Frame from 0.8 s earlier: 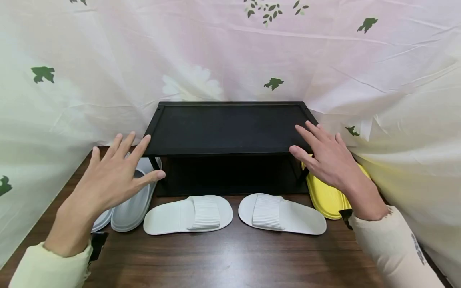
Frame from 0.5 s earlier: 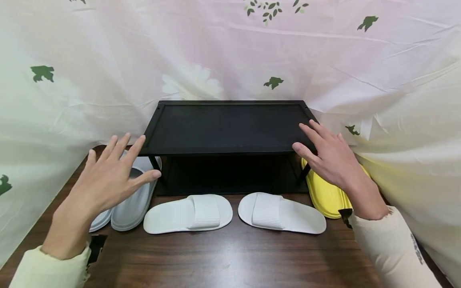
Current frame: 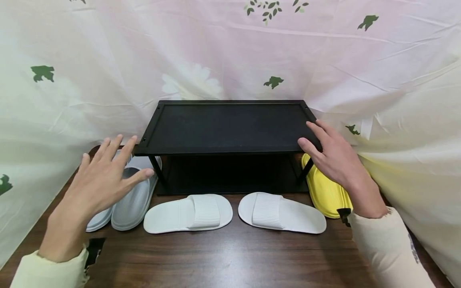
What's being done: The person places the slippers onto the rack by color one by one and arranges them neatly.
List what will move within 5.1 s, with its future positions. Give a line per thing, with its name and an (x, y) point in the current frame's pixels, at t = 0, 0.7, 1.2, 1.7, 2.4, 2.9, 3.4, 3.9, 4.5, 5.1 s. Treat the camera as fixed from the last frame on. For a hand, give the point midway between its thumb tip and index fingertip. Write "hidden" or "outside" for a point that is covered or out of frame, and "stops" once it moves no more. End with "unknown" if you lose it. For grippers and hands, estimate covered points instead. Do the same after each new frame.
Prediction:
left hand: (143, 153) (120, 153) (112, 154) (106, 155) (100, 160) (101, 167) (100, 171) (102, 175) (98, 173) (92, 177)
right hand: (309, 131) (326, 129) (332, 135) (329, 139) (330, 145) stops

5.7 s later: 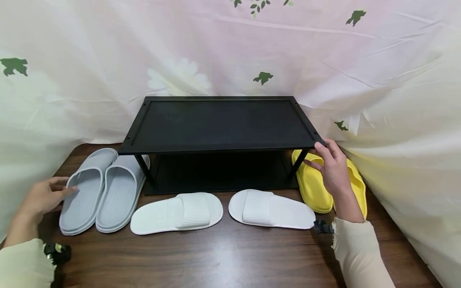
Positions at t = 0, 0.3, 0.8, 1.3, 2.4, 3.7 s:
gray slipper: (88, 191) (88, 191) (84, 191) (77, 189) (78, 170) (99, 145)
left hand: (70, 186) (69, 187) (62, 187) (53, 185) (52, 157) (74, 131)

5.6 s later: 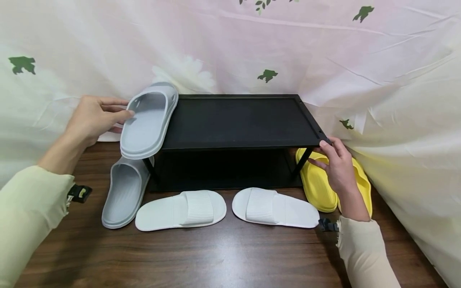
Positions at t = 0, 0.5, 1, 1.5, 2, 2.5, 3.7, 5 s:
gray slipper: (126, 190) (126, 190) (126, 190) (126, 190) (126, 190) (126, 190) (126, 190) (109, 180)
left hand: (136, 109) (141, 107) (140, 108) (131, 109) (119, 127) (121, 147) (117, 172) (98, 165)

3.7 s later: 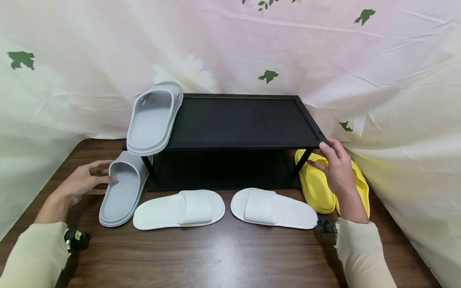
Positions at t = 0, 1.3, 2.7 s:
gray slipper: (124, 188) (108, 178) (93, 143)
left hand: (116, 170) (96, 163) (71, 123)

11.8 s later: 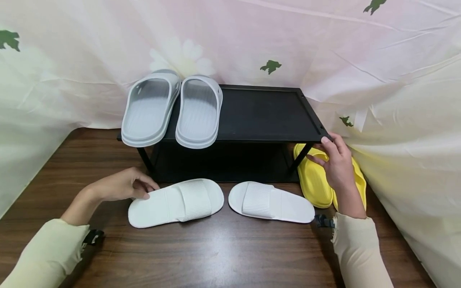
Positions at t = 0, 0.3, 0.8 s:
white slipper with ribbed strap: (176, 203) (180, 198) (196, 186)
left hand: (154, 197) (157, 193) (167, 184)

